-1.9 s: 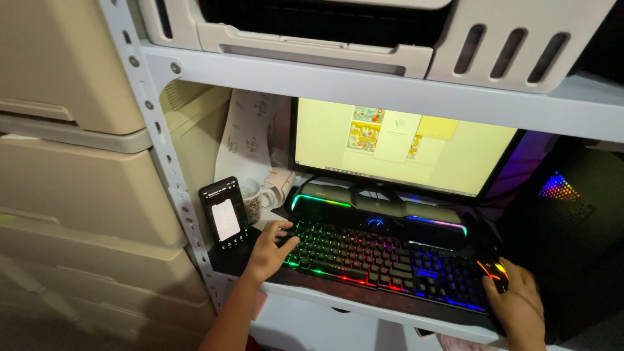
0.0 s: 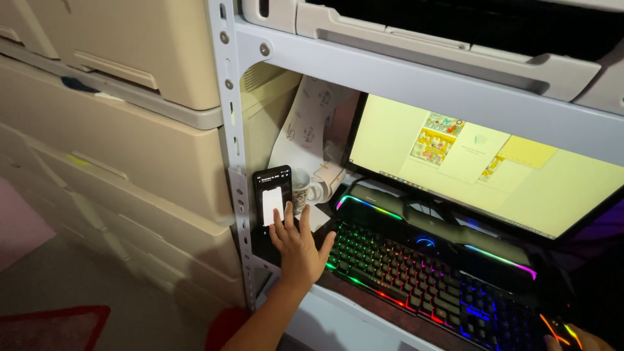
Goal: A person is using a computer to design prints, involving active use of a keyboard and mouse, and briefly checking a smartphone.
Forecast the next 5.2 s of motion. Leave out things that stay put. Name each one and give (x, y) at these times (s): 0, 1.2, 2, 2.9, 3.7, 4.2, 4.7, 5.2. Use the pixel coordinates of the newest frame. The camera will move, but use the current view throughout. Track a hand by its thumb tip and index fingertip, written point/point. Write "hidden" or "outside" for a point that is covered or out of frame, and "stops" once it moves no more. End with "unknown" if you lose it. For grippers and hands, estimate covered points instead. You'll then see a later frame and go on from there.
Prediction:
left hand: (333, 233)/(306, 207) (270, 216)/(245, 207) (268, 219)/(250, 209) (272, 218)/(253, 206) (282, 223)/(253, 209) (284, 235)/(249, 215) (301, 268)/(289, 243) (354, 243)/(339, 215)

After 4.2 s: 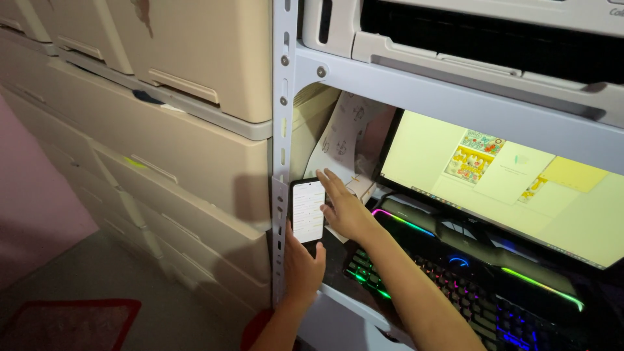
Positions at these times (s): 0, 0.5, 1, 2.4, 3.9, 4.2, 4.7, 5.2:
left hand: (320, 244)/(288, 222) (337, 278)/(325, 252) (390, 257)/(376, 228) (382, 250)/(372, 233) (383, 252)/(374, 236) stops
right hand: (323, 207)/(318, 170) (461, 307)/(456, 294) unknown

